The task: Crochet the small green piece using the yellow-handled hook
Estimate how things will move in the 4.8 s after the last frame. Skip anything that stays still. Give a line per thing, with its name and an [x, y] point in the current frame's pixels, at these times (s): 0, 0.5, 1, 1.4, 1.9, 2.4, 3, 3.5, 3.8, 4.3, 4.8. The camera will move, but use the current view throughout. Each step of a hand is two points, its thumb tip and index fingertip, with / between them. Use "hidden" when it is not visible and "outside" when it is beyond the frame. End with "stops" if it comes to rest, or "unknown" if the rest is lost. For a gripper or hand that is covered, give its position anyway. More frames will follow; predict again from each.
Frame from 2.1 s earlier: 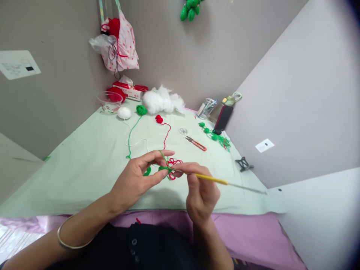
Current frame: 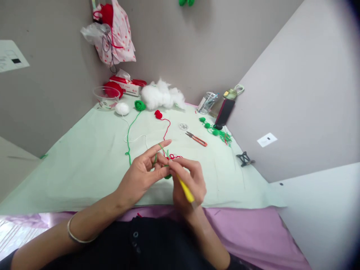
yellow-handled crochet hook: [187, 192] [202, 167] [206, 160] [211, 173] [212, 182] [208, 187] [203, 175] [211, 169] [194, 182] [201, 167] [207, 162]
left hand: [175, 167]/[172, 140] [173, 168]/[179, 151] [172, 169]/[177, 150] [170, 168]/[176, 152] [172, 169]/[174, 151] [170, 167]/[170, 146] [173, 169]/[173, 146] [171, 164]/[175, 149] [176, 169]/[176, 147] [176, 171]/[181, 155] [173, 171]/[177, 155]
right hand: [175, 170]/[170, 164] [185, 161]/[179, 161] [195, 160]/[185, 163] [188, 169]/[179, 167] [193, 173]/[184, 170] [185, 176]/[176, 172] [182, 169]/[173, 167] [193, 167]/[184, 166] [176, 170]/[171, 164] [187, 164]/[178, 163] [196, 162]/[186, 165]

